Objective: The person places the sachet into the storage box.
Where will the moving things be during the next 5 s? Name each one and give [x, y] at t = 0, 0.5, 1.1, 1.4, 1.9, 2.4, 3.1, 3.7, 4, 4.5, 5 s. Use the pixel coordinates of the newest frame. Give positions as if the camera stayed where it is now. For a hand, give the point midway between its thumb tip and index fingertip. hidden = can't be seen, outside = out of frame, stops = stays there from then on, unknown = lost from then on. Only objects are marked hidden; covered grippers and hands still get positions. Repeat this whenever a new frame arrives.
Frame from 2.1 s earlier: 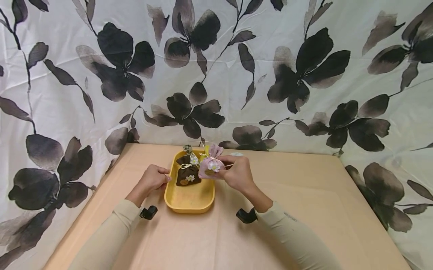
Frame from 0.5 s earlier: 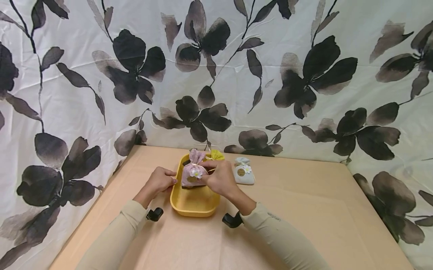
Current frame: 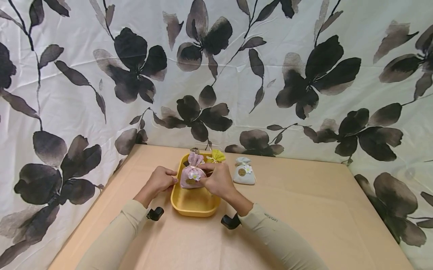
pink fabric sachet: [193, 173] [191, 176] [189, 178] [188, 179] [188, 187] [192, 189] stops
right hand: [202, 175] [201, 177] [199, 179] [198, 180] [198, 183] [221, 170] [251, 166] [251, 170] stops

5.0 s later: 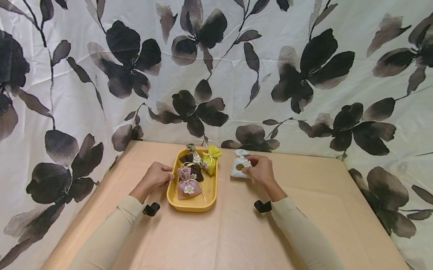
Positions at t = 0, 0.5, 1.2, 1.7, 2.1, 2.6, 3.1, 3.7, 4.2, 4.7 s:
pale blue fabric sachet: [240, 166] [240, 164] [235, 162] [227, 163] [221, 168] [213, 172] [205, 173] [204, 174] [198, 179] [190, 185]
right hand: [249, 165] [249, 164] [242, 163] [236, 164] [230, 168] [223, 172] [216, 174] [214, 176] [210, 180] [206, 186]

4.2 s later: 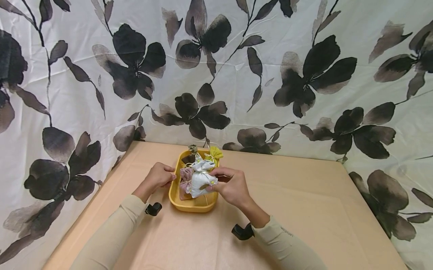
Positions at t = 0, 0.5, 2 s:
pale blue fabric sachet: [202, 180] [197, 185] [198, 191]
right hand: [212, 182] [208, 188] [208, 193]

